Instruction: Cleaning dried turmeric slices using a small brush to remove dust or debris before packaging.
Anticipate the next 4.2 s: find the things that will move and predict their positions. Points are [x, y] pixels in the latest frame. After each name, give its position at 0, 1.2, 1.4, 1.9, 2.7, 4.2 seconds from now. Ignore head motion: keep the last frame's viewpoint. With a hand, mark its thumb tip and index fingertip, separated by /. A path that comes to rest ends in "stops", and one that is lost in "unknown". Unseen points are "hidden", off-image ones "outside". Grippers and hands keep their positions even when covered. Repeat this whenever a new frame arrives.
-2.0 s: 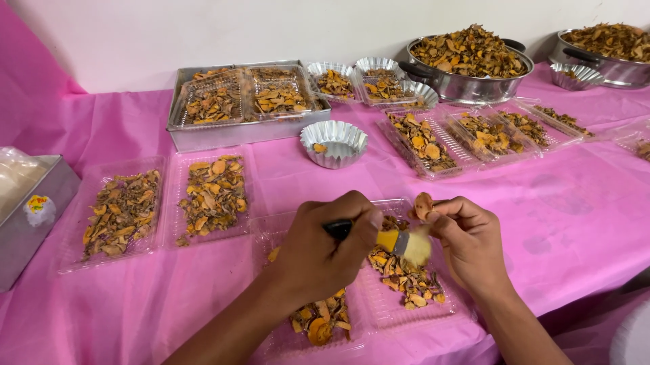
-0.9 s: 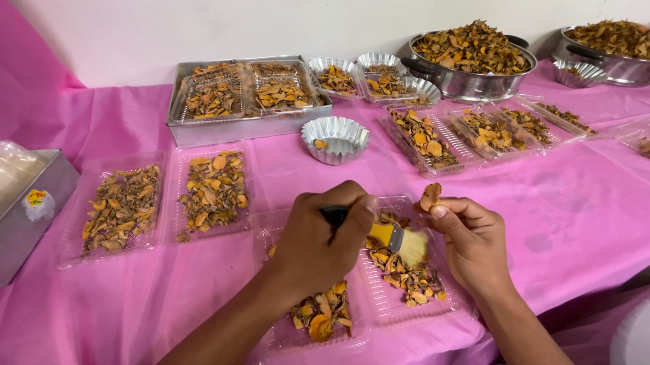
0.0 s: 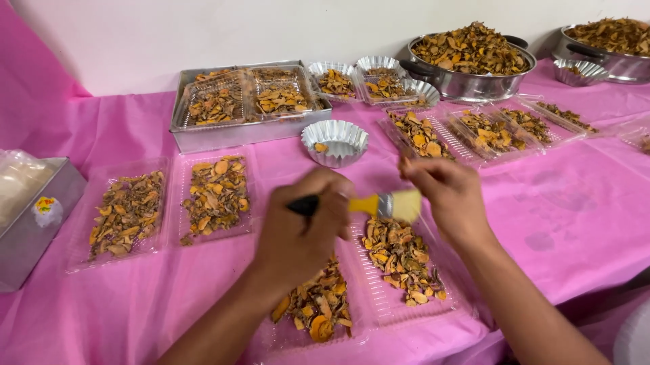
yellow brush with black handle tip: [364, 205] [321, 183] [325, 185] [347, 198] [375, 228] [375, 223]
fluted metal tart tin: [334, 142] [340, 158] [345, 163] stops
round dried turmeric slice: [405, 165] [352, 164] stops
left hand: [340, 194]/[355, 205] [296, 164]/[311, 186] [300, 163]/[315, 187] [331, 181]/[336, 209] [369, 215]/[354, 235] [362, 214]/[363, 229]
right hand: [406, 173]/[403, 172] [376, 193]/[368, 172] [408, 200]/[402, 199] [393, 233]/[395, 229] [422, 220]/[418, 213] [427, 222]/[419, 204]

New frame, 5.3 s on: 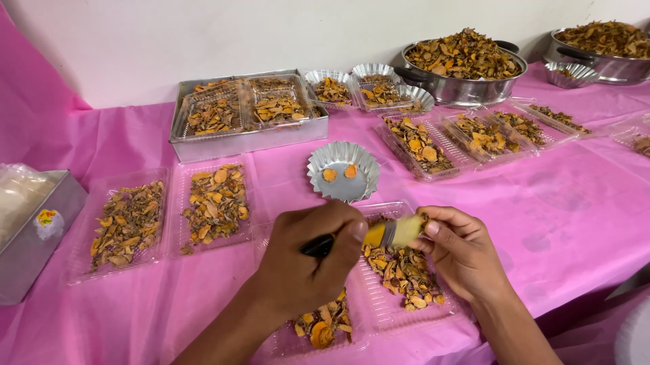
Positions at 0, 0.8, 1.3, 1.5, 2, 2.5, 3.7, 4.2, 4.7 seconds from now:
left hand: [359, 227]/[358, 245] [362, 226]/[360, 243] [354, 226]/[358, 237] [353, 226]/[357, 239] [353, 226]/[355, 245] [352, 228]/[348, 251] [367, 238]/[368, 250] [359, 231]/[364, 245] [352, 227]/[355, 244]

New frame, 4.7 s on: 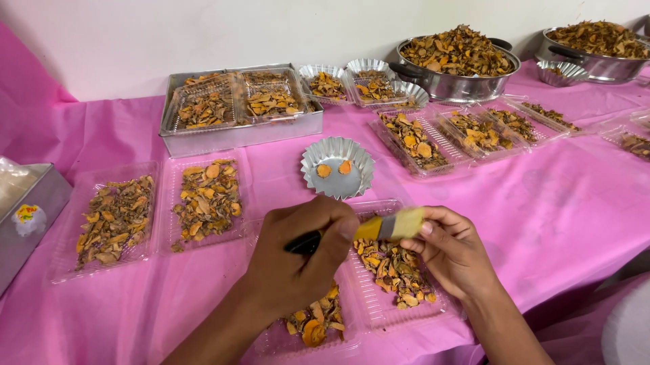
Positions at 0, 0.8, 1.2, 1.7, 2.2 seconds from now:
yellow brush with black handle tip: [365, 230] [372, 244] [374, 242] [328, 200] [329, 194]
left hand: [349, 222]/[352, 239] [363, 230]/[354, 250] [363, 236]/[359, 254] [312, 195]/[317, 213] [309, 188]/[317, 205]
right hand: [423, 228]/[414, 215] [421, 228]/[423, 227] [419, 227]/[418, 223] [378, 180]/[374, 161] outside

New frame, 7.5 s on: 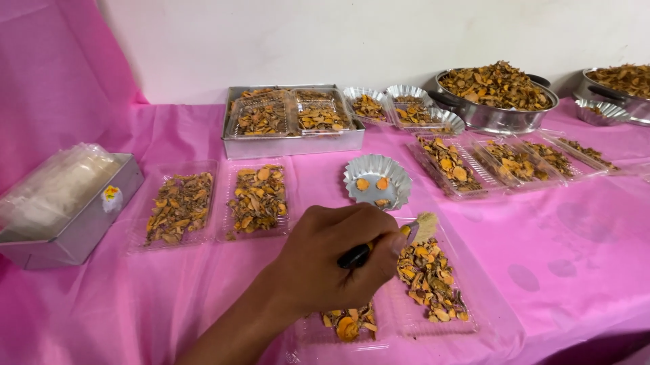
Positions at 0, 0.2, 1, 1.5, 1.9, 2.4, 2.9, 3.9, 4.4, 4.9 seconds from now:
yellow brush with black handle tip: [398, 237] [406, 235] [402, 234] [414, 233] [416, 241] [405, 236] [420, 235] [419, 225] [419, 232] [417, 231]
orange dried turmeric slice: hidden hidden hidden [438, 240] [448, 222] [451, 233] [461, 229] [456, 228] [460, 234] [462, 234]
left hand: [397, 237]/[383, 251] [398, 237]/[392, 245] [397, 234]/[390, 244] [407, 234]/[404, 243] [407, 233]/[401, 248] [394, 222]/[390, 239] [406, 232]/[402, 246] [405, 232]/[401, 246] stops

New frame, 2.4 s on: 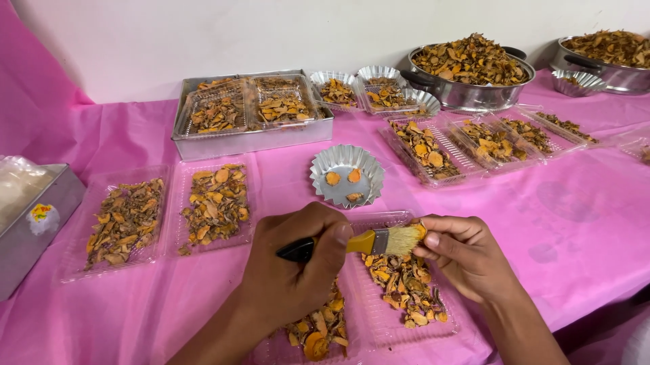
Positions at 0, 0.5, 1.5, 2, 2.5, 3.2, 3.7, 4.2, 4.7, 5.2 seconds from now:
yellow brush with black handle tip: [360, 242] [374, 242] [372, 231] [374, 239] [372, 237] [367, 239] [375, 238] [369, 251] [372, 261] [370, 243]
orange dried turmeric slice: [417, 231] [425, 228] [420, 228] [426, 233] [428, 233] [429, 233] [424, 219] [425, 228] [432, 224] [426, 212]
left hand: [344, 229]/[345, 246] [355, 242]/[356, 255] [351, 244]/[355, 255] [354, 241]/[356, 256] [352, 239]/[357, 252] [349, 236]/[354, 254] [358, 242]/[360, 249] [354, 240]/[353, 259] [361, 239]/[358, 262] [352, 231]/[359, 249]
right hand: [430, 243]/[421, 222] [431, 237]/[421, 213] [429, 235]/[419, 212] [432, 235]/[424, 209] [432, 238]/[424, 214] [434, 239]/[425, 215] [431, 230]/[428, 216] [432, 236]/[429, 217] [437, 229]/[430, 218] [427, 220]/[421, 213]

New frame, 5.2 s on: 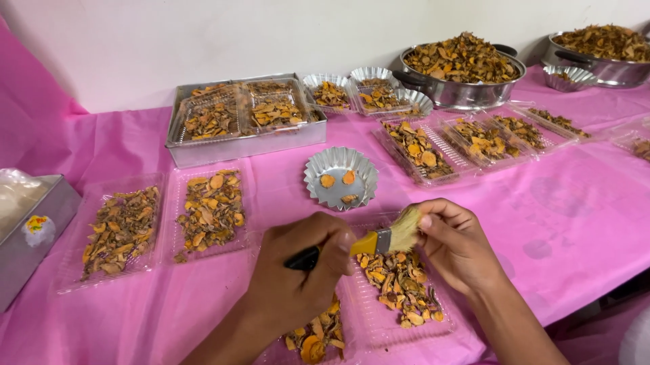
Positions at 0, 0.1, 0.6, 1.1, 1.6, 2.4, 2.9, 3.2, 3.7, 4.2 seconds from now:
yellow brush with black handle tip: [362, 245] [345, 225] [337, 190] [350, 208] [347, 210] [357, 236] [364, 230] [365, 237] [364, 234] [359, 228]
orange dried turmeric slice: [416, 214] [403, 197] [371, 193] [341, 189] stops
left hand: [343, 234]/[351, 251] [322, 222]/[334, 236] [338, 208]/[344, 173] [352, 227]/[360, 198] [350, 227]/[359, 199] [345, 236]/[351, 243] [347, 239]/[355, 241] [347, 239]/[354, 243] [345, 240]/[356, 247] [342, 237]/[347, 253]
right hand: [421, 221]/[415, 213] [408, 202]/[401, 200] [400, 236]/[378, 222] [394, 253]/[393, 255] [386, 250]/[380, 247] [421, 227]/[417, 222] [420, 231]/[410, 209] stops

